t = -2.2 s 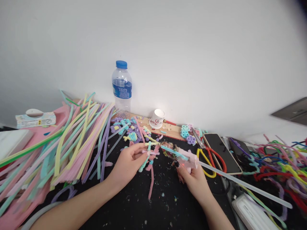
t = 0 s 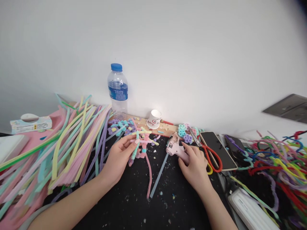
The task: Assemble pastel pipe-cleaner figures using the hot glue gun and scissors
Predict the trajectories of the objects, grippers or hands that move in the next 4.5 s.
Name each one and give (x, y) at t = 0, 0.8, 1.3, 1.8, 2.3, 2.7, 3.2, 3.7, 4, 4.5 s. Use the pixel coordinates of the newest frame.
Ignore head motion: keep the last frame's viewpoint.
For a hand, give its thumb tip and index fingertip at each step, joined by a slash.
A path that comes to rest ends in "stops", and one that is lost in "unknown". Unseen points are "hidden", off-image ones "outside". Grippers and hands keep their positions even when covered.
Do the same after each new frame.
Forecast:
pink and mint pipe-cleaner figure: (141, 143) (137, 138) (145, 152) (154, 167) (150, 157) (149, 156) (152, 162) (151, 164) stops
long pink pipe cleaner: (150, 176) (160, 144) (162, 196) (152, 197) (195, 196) (178, 149) (167, 152) (159, 156) stops
right hand: (183, 157)/(182, 144) (161, 148)/(155, 142) (166, 168)/(159, 171) (160, 143)/(159, 149) (175, 150)/(171, 148) (180, 150)/(173, 149) (174, 154)/(173, 162) (164, 158)/(164, 163) stops

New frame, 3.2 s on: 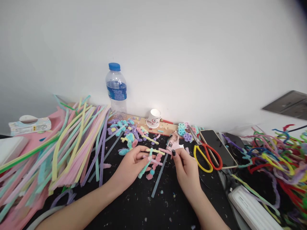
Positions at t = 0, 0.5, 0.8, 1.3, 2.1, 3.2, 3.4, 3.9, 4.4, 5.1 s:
long pink pipe cleaner: (166, 151) (158, 156) (159, 156) (159, 157) (160, 153) (160, 152) (162, 153) (160, 157) stops
left hand: (154, 155)/(152, 151) (154, 157)/(153, 153) (154, 157)/(152, 153) (151, 154)/(153, 156) (149, 150)/(150, 155) (150, 149)/(150, 154) (150, 151)/(151, 156) (153, 156)/(153, 154) (153, 157)/(153, 159) (152, 155)/(152, 158)
right hand: (174, 153)/(173, 161) (163, 157)/(163, 162) (164, 157)/(164, 162) (163, 157)/(164, 162) (169, 155)/(168, 153) (167, 152)/(162, 154) (168, 152)/(163, 156) (166, 156)/(162, 158) (166, 158)/(161, 159) (162, 157)/(158, 160)

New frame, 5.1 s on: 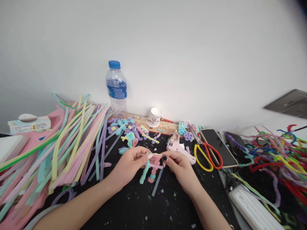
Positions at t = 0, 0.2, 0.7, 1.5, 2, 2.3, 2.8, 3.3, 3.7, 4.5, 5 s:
pink and mint pipe-cleaner figure: (151, 166) (151, 165) (152, 162) (149, 166) (147, 169) (146, 169) (144, 167) (142, 159) (140, 153) (145, 159) (145, 159)
long pink pipe cleaner: (159, 155) (159, 154) (160, 152) (159, 157) (157, 159) (157, 159) (171, 161) (179, 141) (165, 121) (167, 130) (166, 131)
red and yellow scissors: (203, 148) (203, 148) (203, 148) (203, 148) (203, 148) (203, 148) (203, 148) (204, 146) (197, 157) (167, 165) (165, 165)
left hand: (153, 154)/(153, 157) (153, 154)/(154, 155) (150, 148)/(150, 154) (152, 154)/(152, 157) (157, 159)/(157, 160) (156, 158)/(157, 165) (152, 152)/(152, 163) (144, 142)/(145, 150) (138, 137)/(139, 143) (144, 143)/(144, 146) (145, 145)/(146, 148)
right hand: (163, 156)/(158, 159) (164, 155)/(161, 161) (166, 155)/(162, 157) (163, 158)/(159, 161) (162, 160)/(157, 164) (161, 160)/(159, 165) (175, 150)/(172, 148) (206, 154)/(209, 152) (192, 160)/(197, 160) (164, 175)/(173, 172) (161, 174)/(172, 174)

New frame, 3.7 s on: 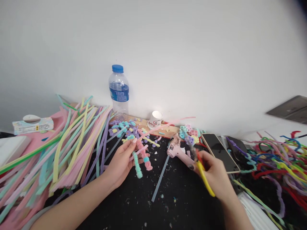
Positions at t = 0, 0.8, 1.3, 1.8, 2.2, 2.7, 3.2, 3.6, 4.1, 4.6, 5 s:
pink hot glue gun: (176, 150) (176, 150) (176, 150) (176, 150) (176, 150) (176, 150) (176, 150) (183, 148) (180, 163) (170, 171) (170, 171)
pink and mint pipe-cleaner figure: (140, 157) (145, 163) (146, 163) (145, 165) (149, 166) (153, 163) (154, 163) (152, 157) (150, 153) (151, 151) (151, 151)
long pink pipe cleaner: (166, 125) (168, 135) (167, 136) (168, 132) stops
red and yellow scissors: (198, 162) (167, 170) (166, 170) (165, 171) (194, 153) (204, 152) stops
left hand: (139, 141)/(140, 147) (144, 147)/(145, 150) (146, 149)/(147, 152) (146, 149)/(146, 152) (149, 149)/(150, 152) (154, 162)/(156, 148) (154, 162)/(155, 154) (148, 151)/(152, 150) (145, 149)/(149, 144) stops
right hand: (192, 165)/(198, 165) (164, 180)/(173, 177) (161, 178)/(172, 179) (162, 177)/(172, 182) (190, 157)/(197, 162) (206, 157)/(208, 152) (187, 158)/(188, 146) (188, 160)/(187, 148) (177, 168)/(175, 165) (168, 175)/(176, 182) (169, 175)/(174, 183)

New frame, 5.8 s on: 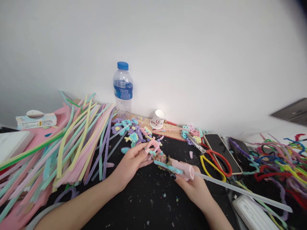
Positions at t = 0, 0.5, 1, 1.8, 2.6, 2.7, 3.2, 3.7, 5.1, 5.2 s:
pink hot glue gun: (177, 168) (178, 166) (179, 165) (181, 162) (183, 160) (183, 160) (185, 159) (189, 156) (181, 156) (181, 156)
long pink pipe cleaner: (170, 130) (170, 130) (170, 130) (170, 130) (170, 130) (170, 130) (170, 130) (170, 130) (184, 120) (185, 128)
left hand: (150, 148)/(154, 142) (150, 149)/(154, 142) (150, 149)/(154, 142) (150, 149)/(155, 142) (150, 150)/(154, 143) (149, 149)/(154, 143) (149, 150)/(154, 144) (149, 148)/(154, 143) (145, 142)/(148, 140) (148, 145)/(153, 144)
right hand: (174, 173)/(173, 177) (175, 172)/(173, 173) (176, 170)/(173, 170) (179, 167)/(173, 160) (180, 165)/(176, 158) (180, 165)/(176, 158) (182, 164)/(178, 159) (184, 161)/(183, 162) (190, 124)/(184, 123) (196, 133)/(190, 131)

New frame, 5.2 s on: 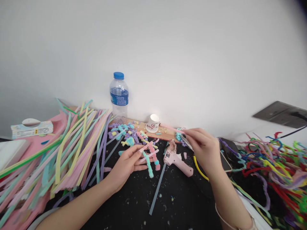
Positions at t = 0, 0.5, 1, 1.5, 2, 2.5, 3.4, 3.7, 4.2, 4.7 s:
pink and mint pipe-cleaner figure: (150, 157) (155, 171) (156, 171) (156, 173) (156, 174) (156, 171) (157, 171) (157, 171) (158, 171) (150, 169)
long pink pipe cleaner: (177, 130) (166, 168) (164, 169) (164, 170) (163, 169) (162, 167) stops
left hand: (144, 148)/(148, 147) (152, 158)/(156, 157) (153, 159)/(158, 159) (154, 162)/(158, 160) (157, 174)/(159, 162) (156, 169)/(158, 158) (156, 168)/(157, 157) (156, 167)/(157, 156) stops
right hand: (187, 135)/(181, 134) (174, 162)/(177, 172) (170, 163)/(175, 173) (169, 163)/(175, 172) (169, 163)/(172, 171) (170, 163)/(171, 169) (169, 163)/(168, 167) (169, 164)/(167, 168) (170, 164)/(167, 168) (168, 167)/(163, 164)

